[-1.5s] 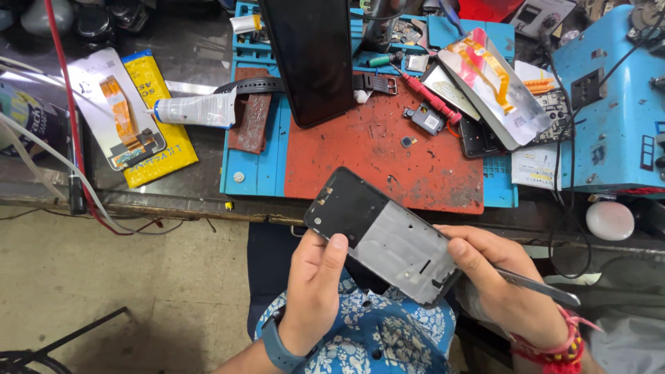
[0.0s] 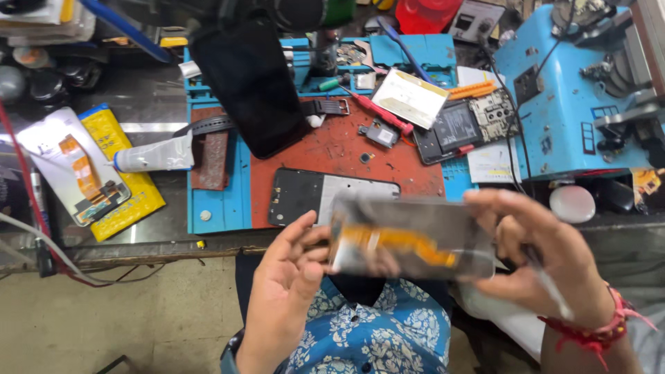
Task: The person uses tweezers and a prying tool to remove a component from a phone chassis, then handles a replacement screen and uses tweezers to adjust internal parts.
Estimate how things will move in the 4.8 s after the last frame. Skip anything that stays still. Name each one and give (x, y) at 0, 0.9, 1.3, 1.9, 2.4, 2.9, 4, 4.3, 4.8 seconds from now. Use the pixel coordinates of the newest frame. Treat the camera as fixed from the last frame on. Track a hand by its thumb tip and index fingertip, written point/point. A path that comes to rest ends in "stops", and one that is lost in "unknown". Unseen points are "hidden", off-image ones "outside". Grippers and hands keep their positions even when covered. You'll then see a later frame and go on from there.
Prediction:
mirror-backed replacement screen with orange flex cable: (412, 238) (395, 278) (409, 308) (418, 311) (416, 303) (417, 288) (404, 297) (400, 288) (396, 283)
metal tweezers: (547, 280) (542, 304) (539, 307) (551, 307) (534, 306) (518, 305) (509, 272) (499, 261) (502, 272)
left hand: (319, 258)/(316, 230) (351, 297)/(359, 287) (376, 330)/(390, 313) (381, 339)/(396, 335) (373, 326)/(382, 319) (382, 320)/(391, 309) (354, 309)/(384, 310) (348, 308)/(378, 299) (351, 305)/(375, 286)
right hand: (472, 273)/(486, 193) (463, 286)/(474, 226) (467, 287)/(459, 235) (470, 280)/(461, 236) outside (469, 297)/(457, 277) (451, 269)/(443, 286) (455, 263)/(440, 264) (438, 274)/(420, 259)

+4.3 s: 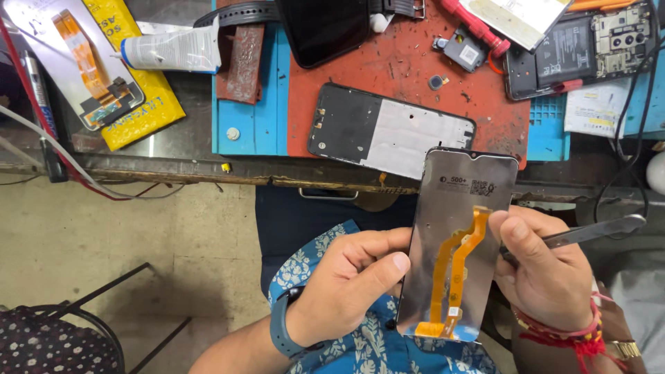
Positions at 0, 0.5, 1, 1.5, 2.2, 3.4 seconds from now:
mirror-backed replacement screen with orange flex cable: (456, 245) (455, 239) (453, 234) (441, 229) (429, 224) (433, 218)
metal tweezers: (580, 234) (586, 248) (594, 262) (537, 286) (556, 295) (553, 275)
left hand: (401, 258)/(434, 254) (401, 256)/(431, 239) (395, 246)/(422, 224) (448, 307)/(450, 214) (451, 296)/(430, 206) (453, 284)/(408, 192)
right hand: (520, 227)/(499, 225) (501, 236)/(478, 216) (506, 250)/(479, 227) (449, 276)/(447, 245) (459, 274)/(460, 244) (460, 256)/(458, 234)

